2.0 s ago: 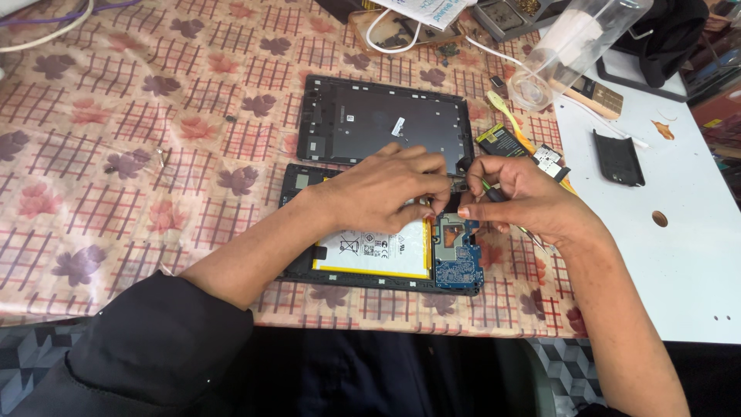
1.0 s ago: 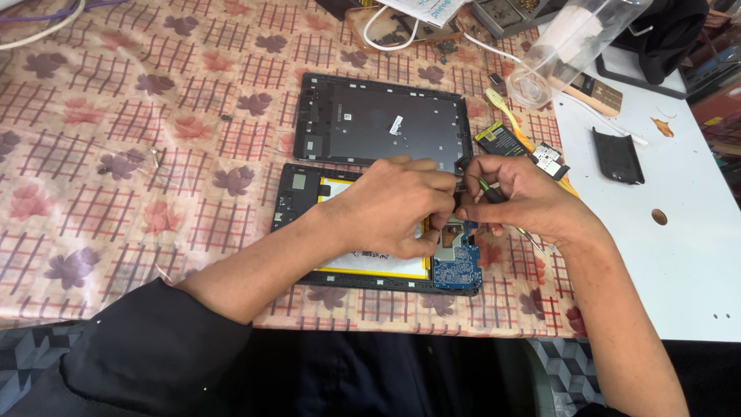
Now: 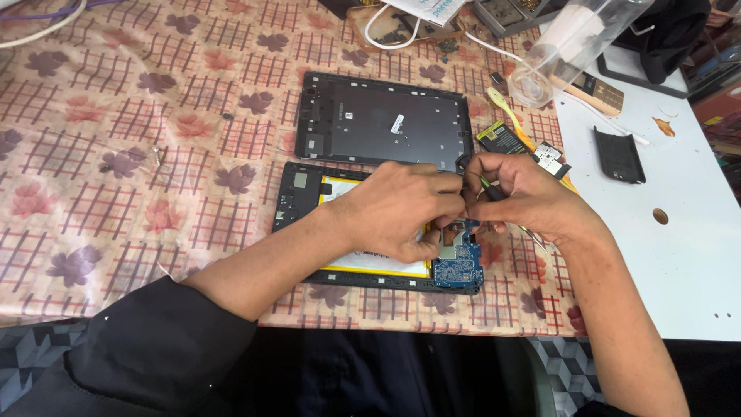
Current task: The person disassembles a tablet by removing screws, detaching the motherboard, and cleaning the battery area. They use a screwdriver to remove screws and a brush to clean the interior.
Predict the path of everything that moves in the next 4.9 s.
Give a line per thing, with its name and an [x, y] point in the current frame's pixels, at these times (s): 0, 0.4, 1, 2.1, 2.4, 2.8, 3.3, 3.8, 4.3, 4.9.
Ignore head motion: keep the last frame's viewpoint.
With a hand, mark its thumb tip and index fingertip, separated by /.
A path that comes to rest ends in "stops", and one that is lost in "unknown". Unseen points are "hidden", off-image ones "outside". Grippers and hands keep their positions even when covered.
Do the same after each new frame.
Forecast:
blue tablet motherboard: [457, 248] [457, 247] [480, 227] [461, 226] [456, 232] [446, 236] [512, 233] stops
open tablet body with battery: [373, 235] [373, 235] [373, 235] [290, 223] [293, 223] [294, 221] [298, 218] [322, 222] [368, 225] [415, 227]
green and black screwdriver: [497, 195] [497, 194] [515, 188] [498, 183] [493, 190] [490, 182] [500, 153] [438, 212] [465, 220] [496, 186]
left hand: [430, 242]/[431, 223] [427, 238]/[430, 223] [436, 234]/[445, 200] [415, 210]/[386, 204] [393, 192]/[389, 183] [380, 153]/[380, 150] [356, 208]/[344, 168] [367, 235]/[380, 169] [382, 195]/[380, 160] [331, 200]/[343, 168]
right hand: [470, 216]/[474, 196] [471, 217]/[474, 196] [486, 198]/[497, 181] [473, 203]/[480, 181] [466, 211]/[470, 187] [458, 206]/[471, 170] [481, 154]/[493, 131] [419, 221]/[427, 203] [446, 220]/[449, 212] [488, 206]/[472, 185]

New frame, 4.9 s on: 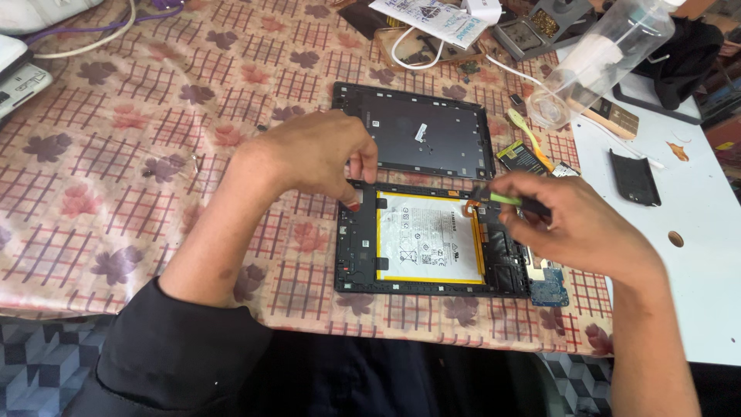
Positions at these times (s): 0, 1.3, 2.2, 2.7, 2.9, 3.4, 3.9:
green and black screwdriver: [509, 202] [393, 151] [394, 156] [395, 157] [395, 157] [389, 172] [399, 158]
left hand: [350, 209]/[361, 178] [353, 183]/[358, 178] [355, 189]/[358, 179] [355, 189]/[358, 179] [354, 190]/[357, 181] [357, 193]/[362, 179] [360, 198]/[363, 182]
right hand: [501, 221]/[486, 200] [376, 175]/[412, 104] [375, 181]/[412, 111] [372, 182]/[411, 115] [373, 183]/[411, 116] [386, 190]/[403, 133] [396, 176]/[424, 121]

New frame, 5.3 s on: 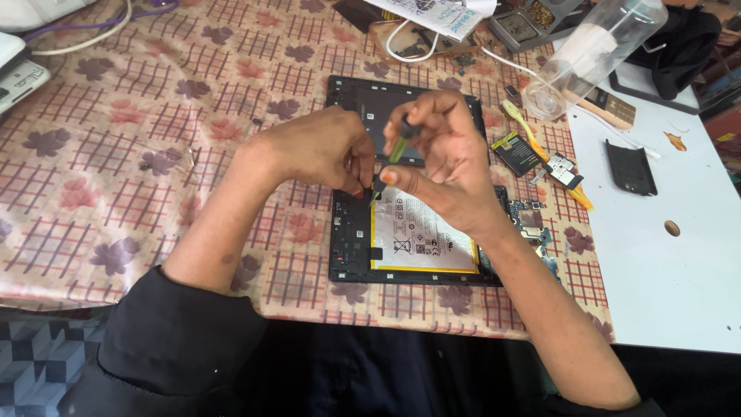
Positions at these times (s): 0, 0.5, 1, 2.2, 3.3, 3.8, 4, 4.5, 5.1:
green and black screwdriver: [395, 155] [397, 141] [443, 104] [383, 141] [369, 119] [369, 124] [365, 126] [365, 118] [358, 125]
left hand: [355, 193]/[362, 180] [366, 211]/[366, 198] [369, 164]/[372, 155] [344, 116]/[346, 111] [336, 121]/[339, 120] [316, 141]/[316, 134] [302, 136]/[301, 71] [434, 392]/[460, 333] [432, 408]/[461, 359]
right hand: [385, 170]/[413, 125] [392, 153]/[417, 97] [436, 116]/[490, 71] [380, 150]/[414, 113] [359, 135]/[385, 79] [357, 141]/[387, 86] [355, 143]/[386, 91] [363, 137]/[385, 77] [351, 141]/[371, 82]

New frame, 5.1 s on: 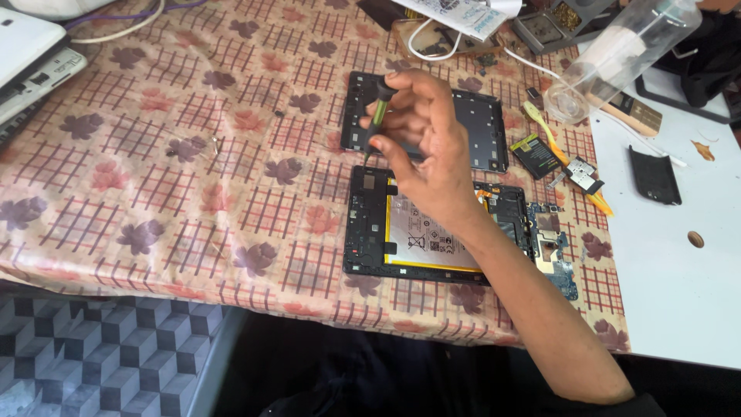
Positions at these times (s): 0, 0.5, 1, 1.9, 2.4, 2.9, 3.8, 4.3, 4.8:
green and black screwdriver: [376, 120] [378, 116] [385, 115] [417, 97] [418, 102] [374, 151] [375, 149] [369, 160] [372, 151]
left hand: [440, 402]/[472, 353] [398, 321]/[433, 276] [352, 172]/[360, 163] [357, 173]/[357, 164] [365, 134]/[366, 121] [383, 115]/[377, 104] [364, 143]/[379, 126] [354, 178]/[353, 166] [354, 150]/[361, 142]
right hand: [369, 137]/[392, 78] [366, 135]/[400, 78] [375, 133]/[404, 74] [405, 106]/[452, 56] [407, 113]/[453, 51] [367, 169]/[383, 107] [366, 169]/[387, 106] [360, 185]/[380, 131] [362, 176]/[385, 111]

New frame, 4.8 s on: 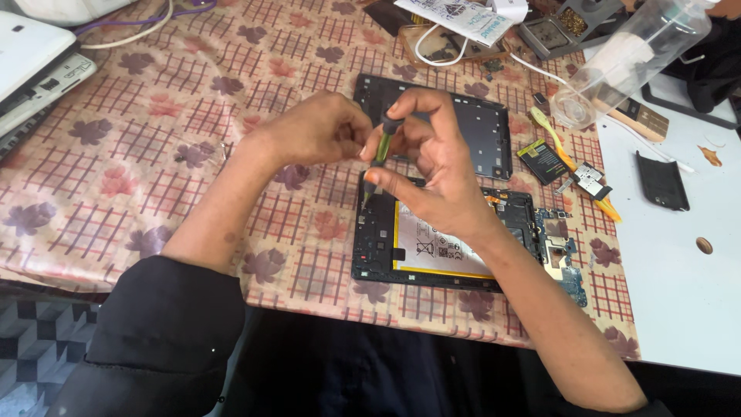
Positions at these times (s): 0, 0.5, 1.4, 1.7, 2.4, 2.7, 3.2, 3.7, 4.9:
green and black screwdriver: [380, 159] [378, 162] [382, 160] [381, 159] [398, 140] [366, 292] [300, 376] [324, 392] [423, 165]
left hand: [360, 156]/[367, 147] [358, 189]/[354, 174] [348, 207]/[356, 197] [350, 212]/[358, 206] [355, 220]/[345, 213] [350, 219]/[348, 206] [348, 214]/[352, 191] [354, 215]/[349, 194] [390, 184]/[386, 171]
right hand: [370, 184]/[394, 118] [370, 180]/[393, 128] [372, 183]/[399, 123] [373, 174]/[397, 122] [397, 146]/[428, 89] [272, 398]/[245, 379] outside/[240, 416] outside/[237, 411] [402, 177]/[441, 127]

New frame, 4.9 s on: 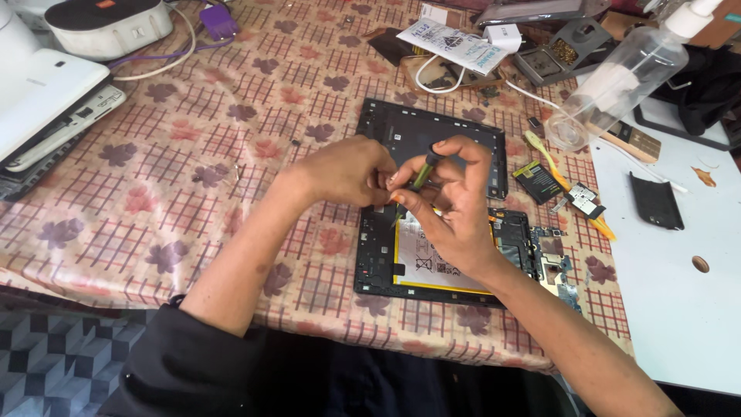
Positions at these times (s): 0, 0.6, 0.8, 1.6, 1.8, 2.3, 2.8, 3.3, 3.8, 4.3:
green and black screwdriver: [418, 182] [392, 190] [393, 191] [467, 138] [466, 138] [461, 140] [458, 142] [421, 174] [395, 195] [395, 198]
left hand: [389, 200]/[385, 188] [374, 200]/[372, 189] [368, 217]/[374, 193] [354, 237]/[357, 216] [339, 233]/[353, 219] [343, 236]/[351, 222] [384, 151]/[376, 133] [406, 153]/[396, 137] [389, 150]/[386, 144] [374, 222]/[375, 200]
right hand: [399, 192]/[433, 147] [383, 204]/[414, 156] [385, 206]/[414, 158] [451, 148]/[519, 111] [448, 150]/[515, 113] [444, 152]/[508, 115] [439, 156]/[498, 114] [416, 188]/[441, 131] [392, 206]/[418, 152] [388, 214]/[413, 161]

